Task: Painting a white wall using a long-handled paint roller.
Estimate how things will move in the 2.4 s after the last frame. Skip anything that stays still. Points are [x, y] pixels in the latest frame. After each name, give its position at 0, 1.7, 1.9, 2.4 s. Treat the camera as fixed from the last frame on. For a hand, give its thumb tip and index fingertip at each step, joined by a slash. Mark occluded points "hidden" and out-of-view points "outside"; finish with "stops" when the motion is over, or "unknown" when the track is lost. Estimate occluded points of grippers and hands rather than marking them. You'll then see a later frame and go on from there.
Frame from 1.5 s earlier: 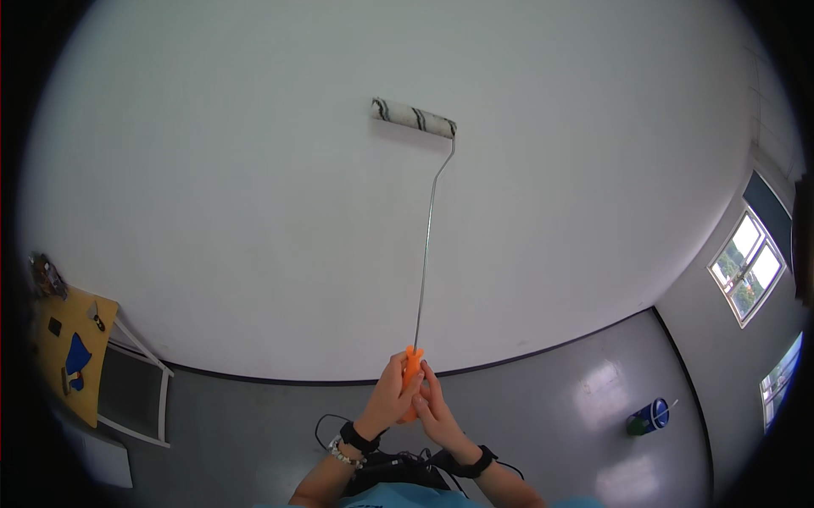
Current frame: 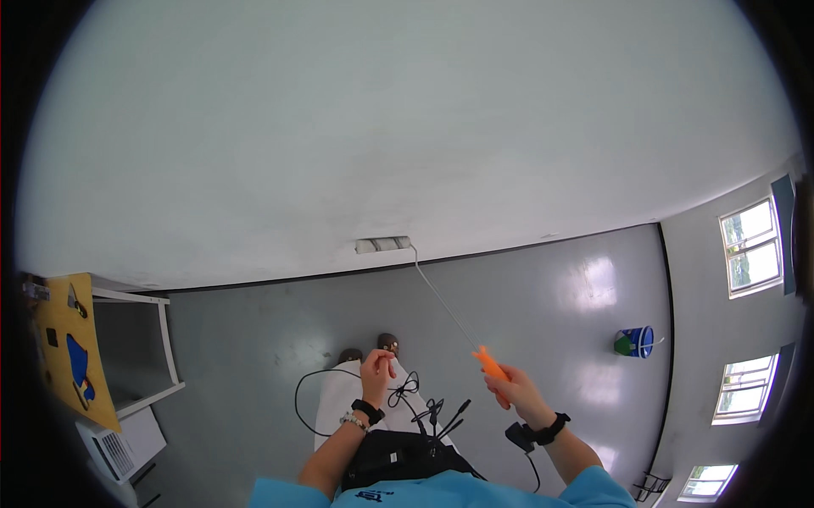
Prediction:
long paint roller with orange handle: [439, 298] [417, 300] [433, 301] [493, 258]
left hand: [383, 354]/[389, 356] [346, 400]/[348, 401] [334, 380]/[337, 381] [287, 376]/[288, 378]
right hand: [487, 373]/[483, 372] [435, 348]/[435, 350] [453, 375]/[452, 373] [483, 406]/[488, 387]

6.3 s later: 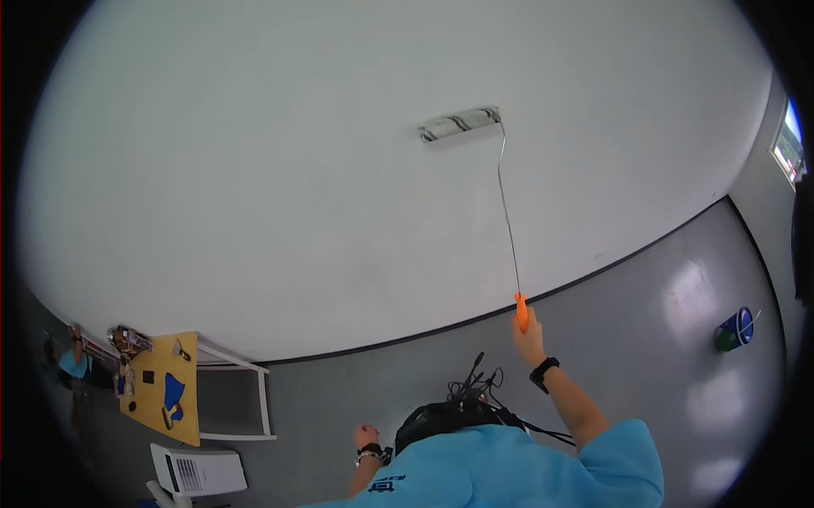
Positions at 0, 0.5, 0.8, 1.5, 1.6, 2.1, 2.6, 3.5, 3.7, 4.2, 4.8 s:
long paint roller with orange handle: [504, 203] [502, 289] [496, 253] [500, 299] [500, 291] [497, 306] [505, 241] [495, 308] [498, 301] [495, 308] [494, 313]
left hand: [367, 422]/[370, 423] [371, 419]/[374, 419] [374, 419]/[376, 419] [374, 423]/[378, 423] [374, 424]/[377, 424] [375, 425]/[379, 425] [375, 423]/[379, 423] [377, 424]/[381, 423] [378, 426]/[382, 427] [378, 432]/[381, 431] [379, 435]/[384, 435]
right hand: [512, 311]/[519, 311] [520, 377]/[527, 377] [513, 359]/[521, 360] [516, 379]/[525, 382] [516, 379]/[524, 382] [515, 381]/[522, 385] [515, 352]/[521, 355] [517, 374]/[524, 380] [525, 370]/[530, 376] [521, 363]/[527, 371] [517, 358]/[522, 367]

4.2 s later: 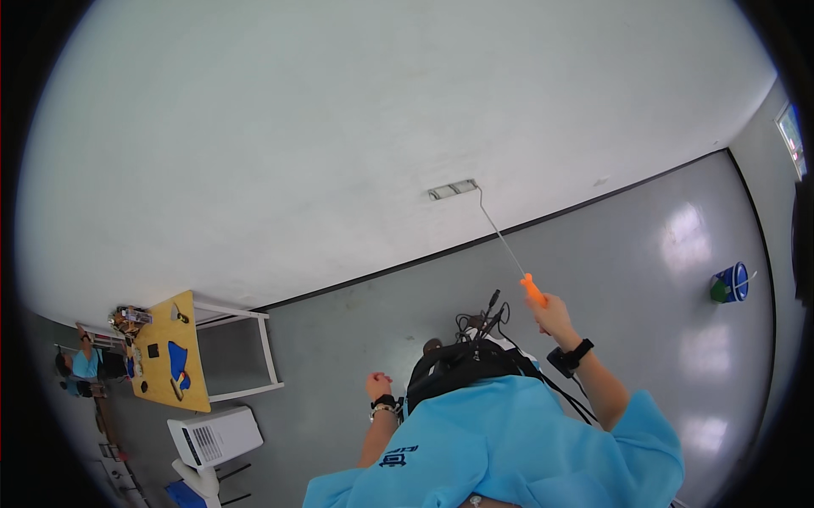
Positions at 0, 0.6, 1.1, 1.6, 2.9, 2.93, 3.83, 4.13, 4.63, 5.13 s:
long paint roller with orange handle: [497, 231] [496, 236] [492, 238] [472, 245] [483, 256] [486, 256] [432, 207] [353, 191] [464, 208] [445, 134]
left hand: [378, 372]/[382, 371] [380, 376]/[384, 375] [386, 376]/[390, 376] [397, 412]/[402, 412] [393, 399]/[396, 400] [391, 394]/[395, 395] [371, 335]/[376, 333] [394, 369]/[400, 362] [402, 369]/[410, 365] [457, 355]/[461, 339]
right hand: [528, 294]/[533, 303] [523, 289]/[528, 299] [522, 286]/[525, 298] [481, 266]/[486, 279] [496, 300]/[500, 309] [499, 302]/[503, 311] [496, 342]/[505, 330] [463, 352]/[474, 333] [507, 358]/[515, 348] [477, 317]/[478, 308]

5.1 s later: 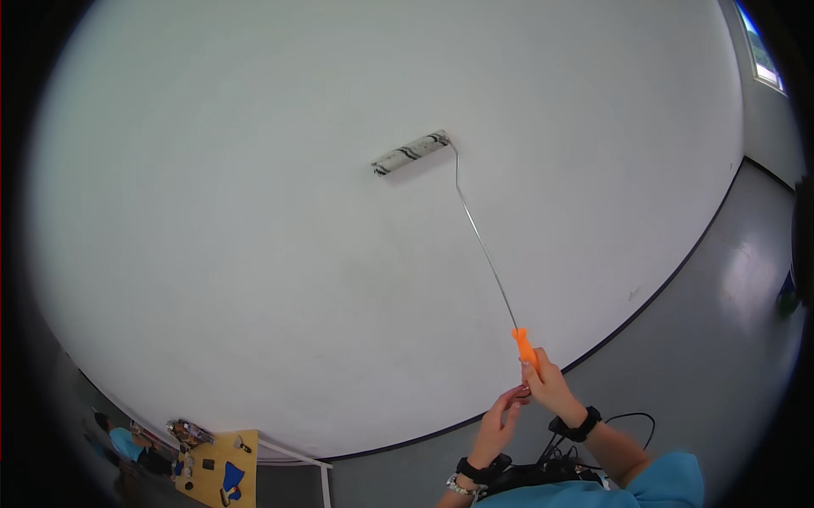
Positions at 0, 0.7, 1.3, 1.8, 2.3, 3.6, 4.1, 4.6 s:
long paint roller with orange handle: [480, 239] [427, 147] outside [477, 174] [495, 212] [546, 298] [549, 318] [548, 305]
left hand: [514, 400]/[517, 389] [484, 266]/[490, 256] [405, 18]/[413, 28] [527, 289]/[532, 287] [512, 367]/[510, 352] [429, 397]/[439, 396] [429, 404]/[439, 401] [434, 404]/[444, 402]
right hand: [525, 362]/[526, 360] [596, 367]/[588, 355] [601, 357]/[597, 342] [556, 348]/[565, 310] [530, 345]/[540, 309] [587, 380]/[596, 380] [588, 391]/[597, 391] [598, 392]/[607, 388]

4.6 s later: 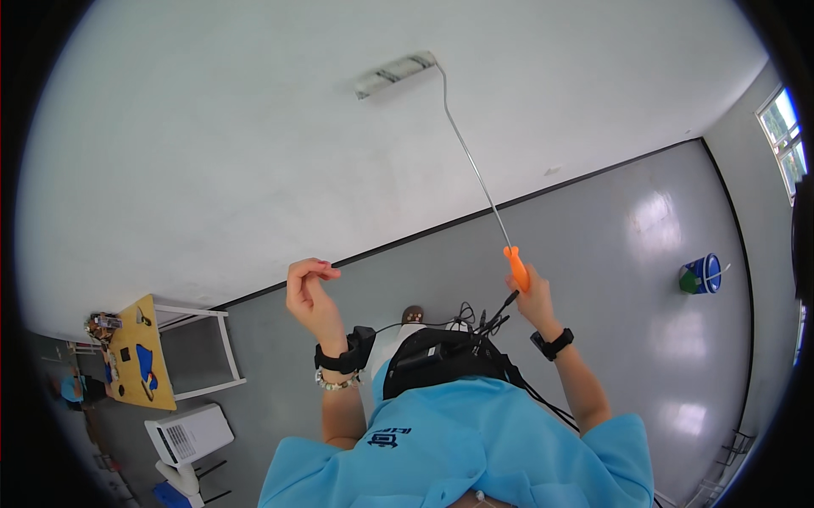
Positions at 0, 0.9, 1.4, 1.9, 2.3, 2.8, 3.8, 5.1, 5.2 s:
long paint roller with orange handle: [468, 154] [476, 210] [494, 201] [496, 201] [488, 205] [465, 215] [402, 210] [416, 244] [414, 244]
left hand: [310, 265]/[322, 265] [306, 274]/[318, 272] [300, 278]/[311, 274] [295, 276]/[305, 272] [296, 271]/[308, 269] [331, 253]/[346, 255] [409, 272]/[412, 257] [423, 259]/[423, 262] [423, 253]/[422, 257]
right hand: [509, 275]/[518, 273] [524, 274]/[512, 245] [548, 283]/[539, 251] [540, 287]/[538, 252] [519, 282]/[518, 254] [495, 275]/[492, 253] [434, 291]/[434, 263] [529, 341]/[531, 331] [534, 350]/[536, 341]

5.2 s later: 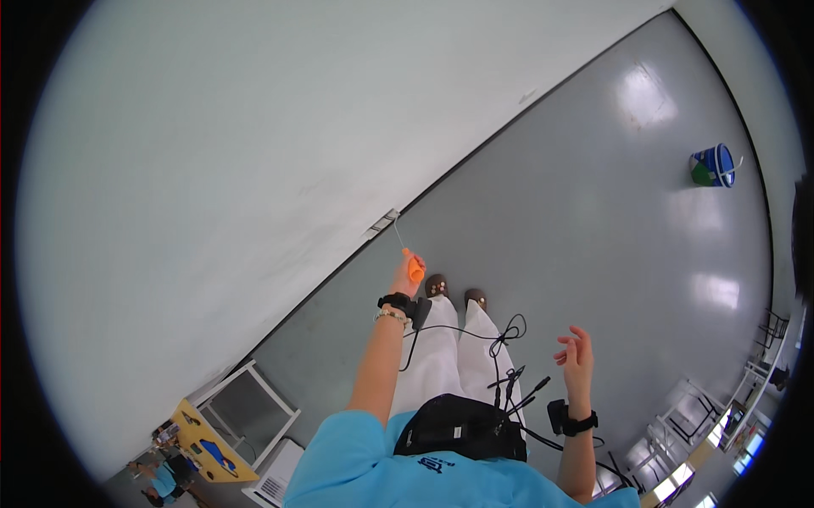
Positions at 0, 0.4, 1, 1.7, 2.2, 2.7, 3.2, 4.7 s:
long paint roller with orange handle: [399, 236] [406, 221] [408, 215] [337, 295] [329, 392] [265, 358] [347, 141] [423, 61]
left hand: [414, 243]/[414, 246] [415, 225]/[413, 229] [416, 225]/[415, 227] [343, 350]/[357, 340] [403, 458]/[398, 433] [458, 414]/[440, 401] [487, 331]/[478, 301] [316, 362]/[325, 351]
right hand: [572, 333]/[571, 320] [536, 356]/[535, 347] [529, 366]/[525, 360] [525, 310]/[519, 304] [536, 294]/[530, 289] [553, 354]/[541, 350] [484, 353]/[487, 284] [497, 221]/[505, 214]

